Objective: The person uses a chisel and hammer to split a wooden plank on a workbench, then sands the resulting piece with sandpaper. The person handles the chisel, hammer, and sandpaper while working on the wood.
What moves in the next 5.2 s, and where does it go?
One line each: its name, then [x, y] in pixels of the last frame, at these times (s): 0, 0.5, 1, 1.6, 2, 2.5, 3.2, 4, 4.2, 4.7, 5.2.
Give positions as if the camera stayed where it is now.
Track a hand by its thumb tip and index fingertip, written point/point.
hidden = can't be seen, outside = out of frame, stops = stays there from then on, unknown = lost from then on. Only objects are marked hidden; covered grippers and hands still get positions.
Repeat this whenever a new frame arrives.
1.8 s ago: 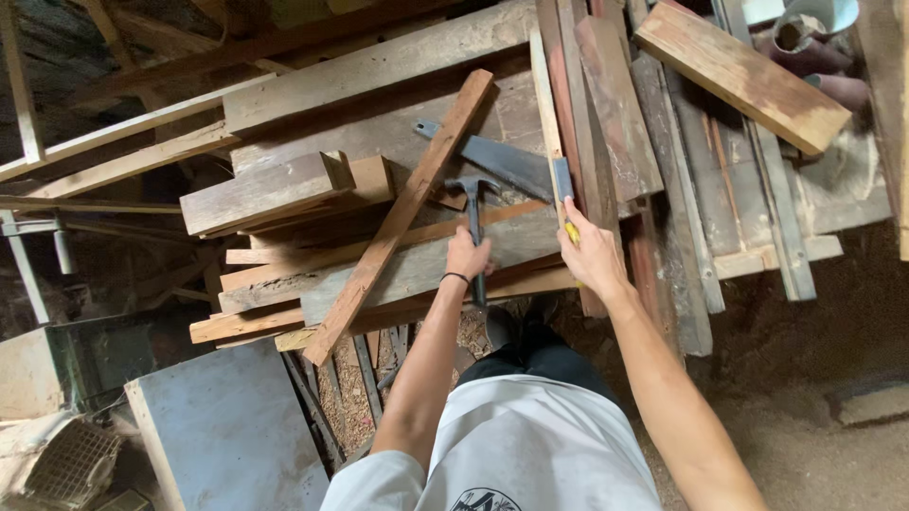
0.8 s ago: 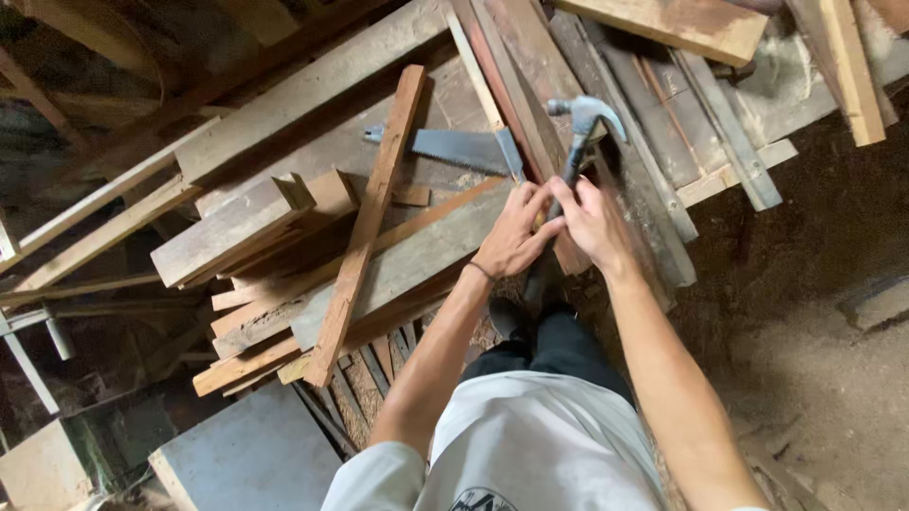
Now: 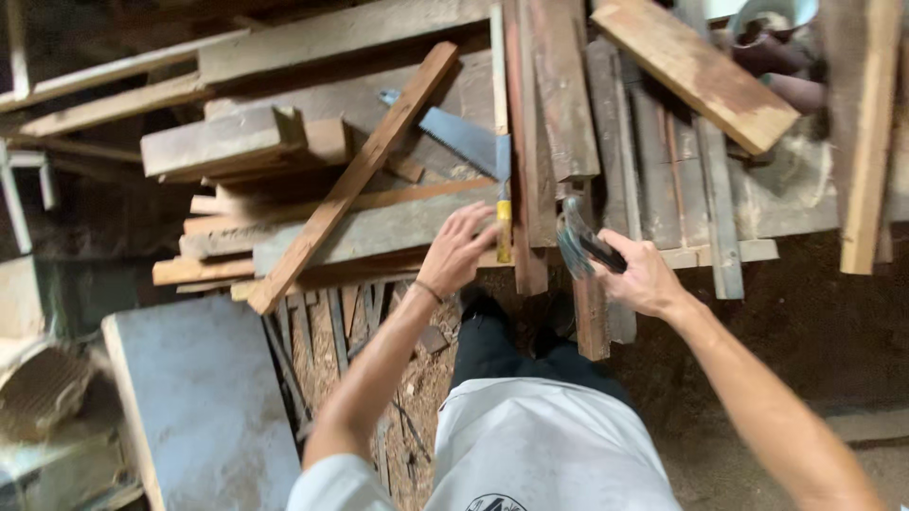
claw hammer with dark grip: [599, 251] [597, 266] [581, 279] [589, 288] [585, 283] stops
yellow-handled chisel: [504, 199] [505, 196] [511, 187] [513, 179] stops
left hand: [469, 245]/[502, 220] [521, 257]/[514, 231] [535, 212]/[516, 222] [537, 218]/[522, 216] [541, 215]/[522, 216] [539, 212]/[522, 211] [540, 219]/[523, 218] stops
right hand: [588, 263]/[601, 267] [562, 271]/[580, 268] [540, 283]/[567, 277] [546, 292]/[571, 284] [544, 289]/[564, 276] [544, 289]/[578, 279] [544, 288]/[574, 280] [554, 292]/[583, 276] [548, 296]/[580, 284] [545, 307]/[576, 291] [548, 306]/[573, 284]

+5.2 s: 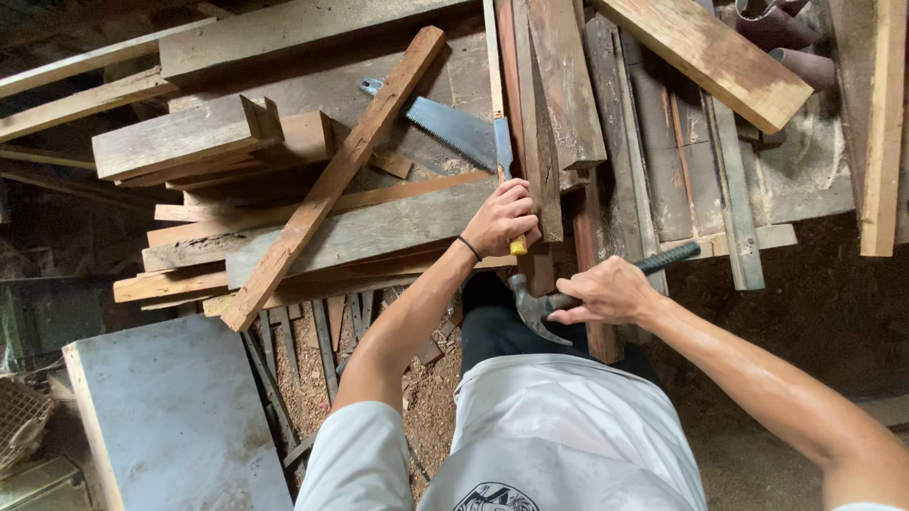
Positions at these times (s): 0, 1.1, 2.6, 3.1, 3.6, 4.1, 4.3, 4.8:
right hand: [554, 320]/[578, 296] [549, 312]/[578, 299] [554, 302]/[583, 290] [555, 318]/[580, 293] [549, 316]/[572, 294] [552, 311]/[572, 287] [559, 292]/[575, 279] [558, 306]/[584, 283]

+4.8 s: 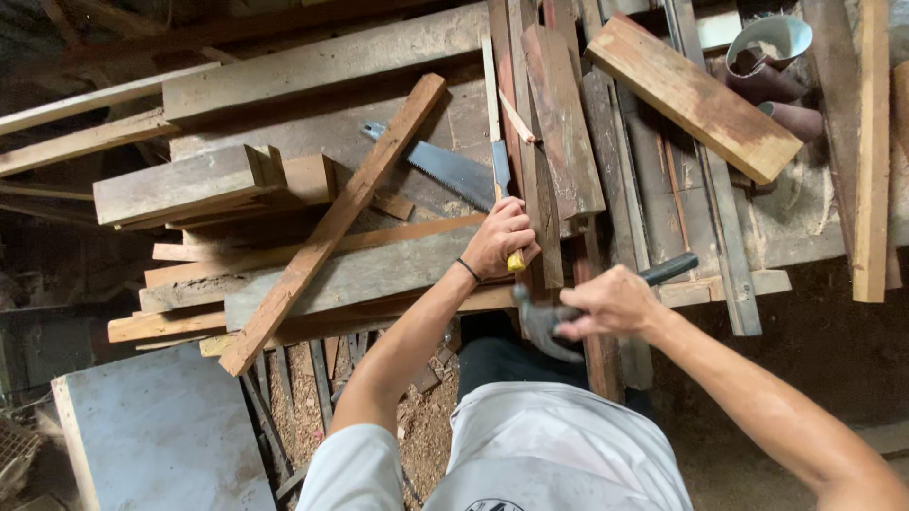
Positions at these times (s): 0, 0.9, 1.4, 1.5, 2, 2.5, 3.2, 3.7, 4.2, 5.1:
right hand: [558, 335]/[583, 311] [556, 325]/[576, 302] [555, 346]/[581, 316] [556, 339]/[580, 318] [549, 330]/[574, 314] [547, 318]/[576, 309] [551, 340]/[575, 312] [550, 335]/[572, 307] [542, 326]/[568, 304] [536, 310]/[565, 301]

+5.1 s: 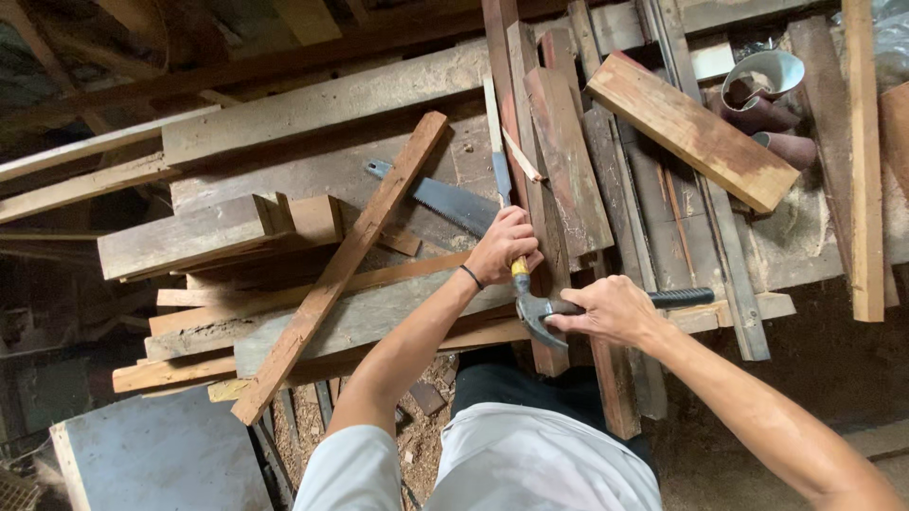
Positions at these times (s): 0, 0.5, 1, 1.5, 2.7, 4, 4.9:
yellow-handled chisel: [508, 213] [508, 211] [507, 211] [507, 209] [510, 203] [509, 201] [508, 193]
left hand: [537, 257]/[523, 254] [535, 256]/[522, 253] [534, 256]/[522, 252] [535, 251]/[523, 249] [538, 249]/[525, 244] [539, 242]/[526, 239] [532, 238]/[523, 234]
right hand: [551, 326]/[579, 316] [547, 325]/[577, 312] [545, 327]/[568, 318] [545, 332]/[564, 320] [549, 312]/[578, 306] [551, 338]/[583, 313] [549, 306]/[583, 298]

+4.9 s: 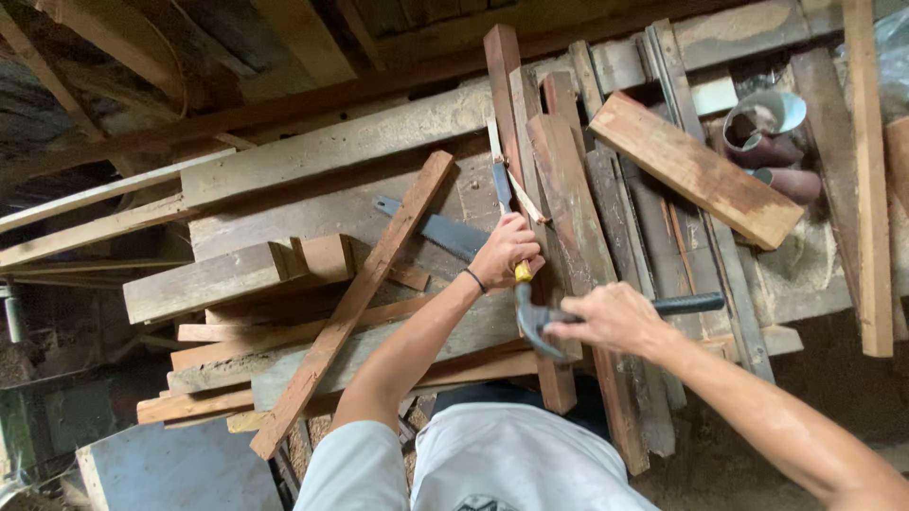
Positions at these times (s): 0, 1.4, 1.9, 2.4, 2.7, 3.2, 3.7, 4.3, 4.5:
claw hammer with dark grip: [604, 314] [591, 291] [595, 273] [585, 262] [578, 263] [582, 251] [578, 294] [487, 327] [483, 319]
yellow-handled chisel: [510, 220] [507, 204] [508, 197] [505, 185] [504, 186] [505, 181] [453, 211] [442, 260] [431, 267]
thin pale wooden plank: [498, 163] [498, 163] [498, 163] [498, 163] [498, 163] [498, 163] [498, 163] [507, 248] [507, 249]
left hand: [536, 263]/[527, 260] [538, 245]/[528, 243] [537, 238]/[528, 237] [537, 229]/[522, 227] [535, 224]/[519, 222] [535, 215]/[520, 215] [483, 228]/[471, 232] [462, 302]/[463, 294] [452, 309]/[451, 303]
right hand: [555, 332]/[588, 322] [546, 308]/[572, 303] [553, 295]/[572, 294] [546, 282]/[569, 281] [540, 279]/[561, 276] [548, 265]/[573, 274] [549, 283]/[581, 289] [498, 300]/[532, 282] [507, 296]/[532, 282]

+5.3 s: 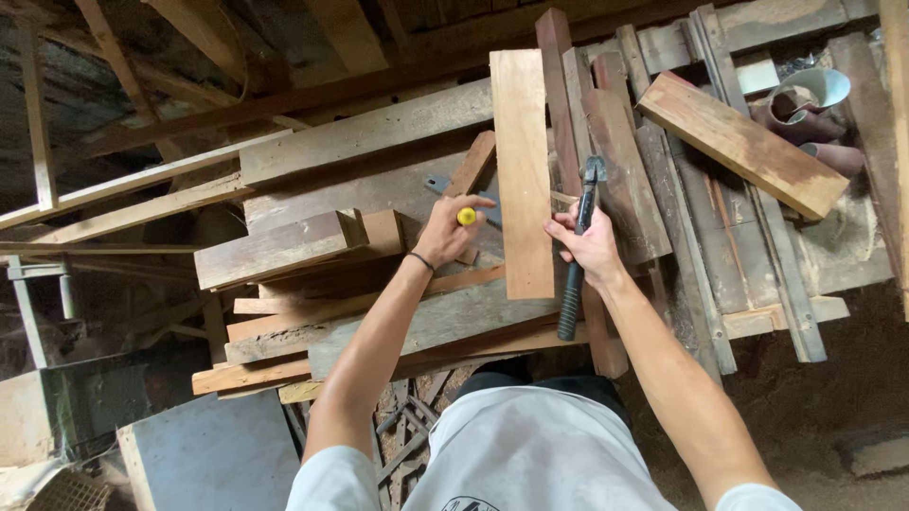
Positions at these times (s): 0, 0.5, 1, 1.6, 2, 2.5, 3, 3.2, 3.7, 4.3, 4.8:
claw hammer with dark grip: [581, 234] [570, 228] [556, 259] [544, 267] stops
yellow-handled chisel: [466, 217] [479, 195] [463, 225] [448, 226] [457, 231] [508, 218] [523, 210] [519, 217] [510, 250] [499, 238] [502, 240]
thin pale wooden plank: [523, 175] [516, 160] [509, 188] [509, 196] [507, 181] [507, 181] [507, 191] [510, 194] [509, 207] [497, 192] [495, 184]
left hand: [486, 217]/[489, 208] [506, 192]/[486, 202] [507, 222]/[490, 218] [494, 231]/[483, 231] [494, 249]/[486, 251] [516, 288]/[519, 246] [503, 258]/[491, 226] [508, 257]/[495, 228] [507, 265]/[494, 232] stops
right hand: [547, 225]/[571, 219] [536, 216]/[561, 213] [548, 226]/[547, 232] [526, 251]/[541, 246] [511, 225]/[516, 225] [511, 211]/[504, 216] [521, 231]/[535, 194] [515, 239]/[521, 204] [500, 273]/[514, 237] [487, 266]/[504, 233] [490, 268]/[507, 237]

